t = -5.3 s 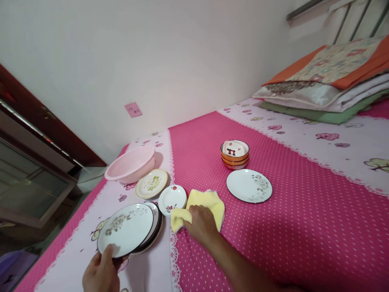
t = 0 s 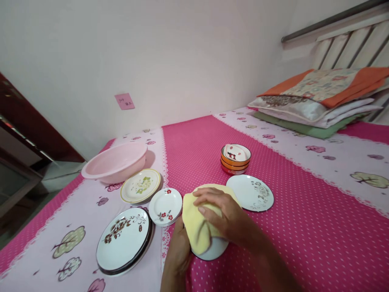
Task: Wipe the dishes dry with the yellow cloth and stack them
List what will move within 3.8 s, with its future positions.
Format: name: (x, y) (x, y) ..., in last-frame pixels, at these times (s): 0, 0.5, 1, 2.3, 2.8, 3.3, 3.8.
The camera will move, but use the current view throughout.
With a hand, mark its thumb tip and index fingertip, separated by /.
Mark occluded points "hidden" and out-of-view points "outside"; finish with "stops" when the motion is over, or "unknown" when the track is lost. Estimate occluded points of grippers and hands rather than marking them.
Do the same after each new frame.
yellow cloth: (204, 217) (207, 237) (213, 250) (202, 225) (208, 235) (184, 222) (207, 226)
white plate with pale floral pattern: (207, 231) (210, 254) (196, 258) (178, 210) (186, 237) (165, 209) (184, 225)
left hand: (205, 219)/(203, 206) (203, 229)/(204, 217) (188, 225)/(184, 211) (161, 206)/(159, 199) (174, 208)/(174, 201) (148, 213)/(151, 212) (167, 204)/(171, 202)
right hand: (203, 208)/(195, 205) (187, 221)/(193, 214) (193, 219)/(201, 222) (196, 193)/(189, 197) (195, 207)/(191, 207) (182, 200)/(178, 197) (197, 203)/(191, 202)

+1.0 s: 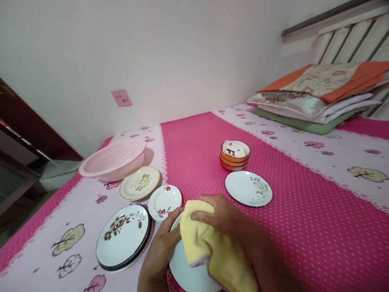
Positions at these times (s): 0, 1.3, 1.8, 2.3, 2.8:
yellow cloth: (213, 245) (201, 221) (208, 230) (183, 218) (206, 222)
white plate with pale floral pattern: (196, 253) (177, 207) (185, 232) (165, 206) (183, 221)
left hand: (187, 221)/(183, 207) (160, 203)/(158, 196) (173, 204)/(174, 197) (147, 210)/(150, 208) (166, 201)/(171, 199)
right hand: (192, 215)/(200, 218) (195, 190)/(189, 194) (195, 203)/(190, 203) (181, 196)/(177, 193) (196, 199)/(191, 198)

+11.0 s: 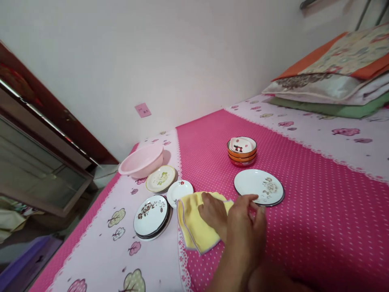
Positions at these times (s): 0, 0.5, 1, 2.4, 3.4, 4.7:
yellow cloth: hidden (213, 220) (207, 225) (205, 224) (208, 214) (220, 194)
white plate with dark brown floral pattern: (151, 215) (151, 215) (151, 215) (140, 204) (156, 200) (168, 200)
left hand: (260, 207)/(258, 196) (199, 194)/(201, 190) (131, 207)/(130, 206) (126, 207)/(127, 208) (144, 206)/(145, 195) (159, 203)/(158, 194)

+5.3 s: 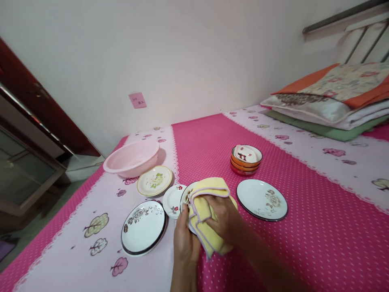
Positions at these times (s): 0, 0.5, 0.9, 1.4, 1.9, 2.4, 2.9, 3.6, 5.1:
yellow cloth: (210, 213) (217, 216) (216, 230) (230, 211) (219, 237) (218, 244) (215, 248) (206, 235) (203, 230)
white plate with dark brown floral pattern: (199, 208) (209, 216) (195, 208) (207, 218) (210, 247) (204, 252) (200, 253) (190, 209) (187, 204)
left hand: (186, 204)/(188, 193) (189, 203)/(206, 197) (179, 203)/(188, 195) (201, 210)/(197, 198) (211, 222)/(212, 209) (208, 224)/(211, 210) (208, 225)/(211, 211) (176, 202)/(175, 202) (170, 204)/(175, 201)
right hand: (208, 216)/(198, 196) (209, 211)/(200, 197) (205, 241)/(196, 241) (224, 191)/(223, 183) (212, 219)/(203, 206) (205, 224)/(203, 221) (201, 226)/(195, 222) (203, 204)/(196, 196) (205, 215)/(196, 201)

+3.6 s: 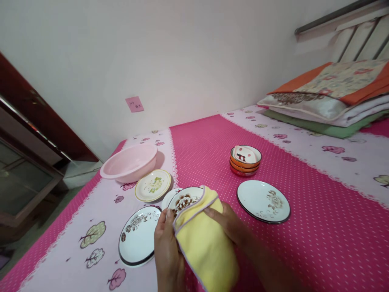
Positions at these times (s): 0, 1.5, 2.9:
yellow cloth: (207, 242) (203, 236) (216, 233)
white plate with dark brown floral pattern: (190, 214) (186, 209) (198, 208)
left hand: (174, 208)/(174, 207) (169, 210)/(174, 206) (185, 209)/(189, 209)
right hand: (203, 209)/(195, 200) (205, 220)/(195, 205) (212, 208)/(204, 204)

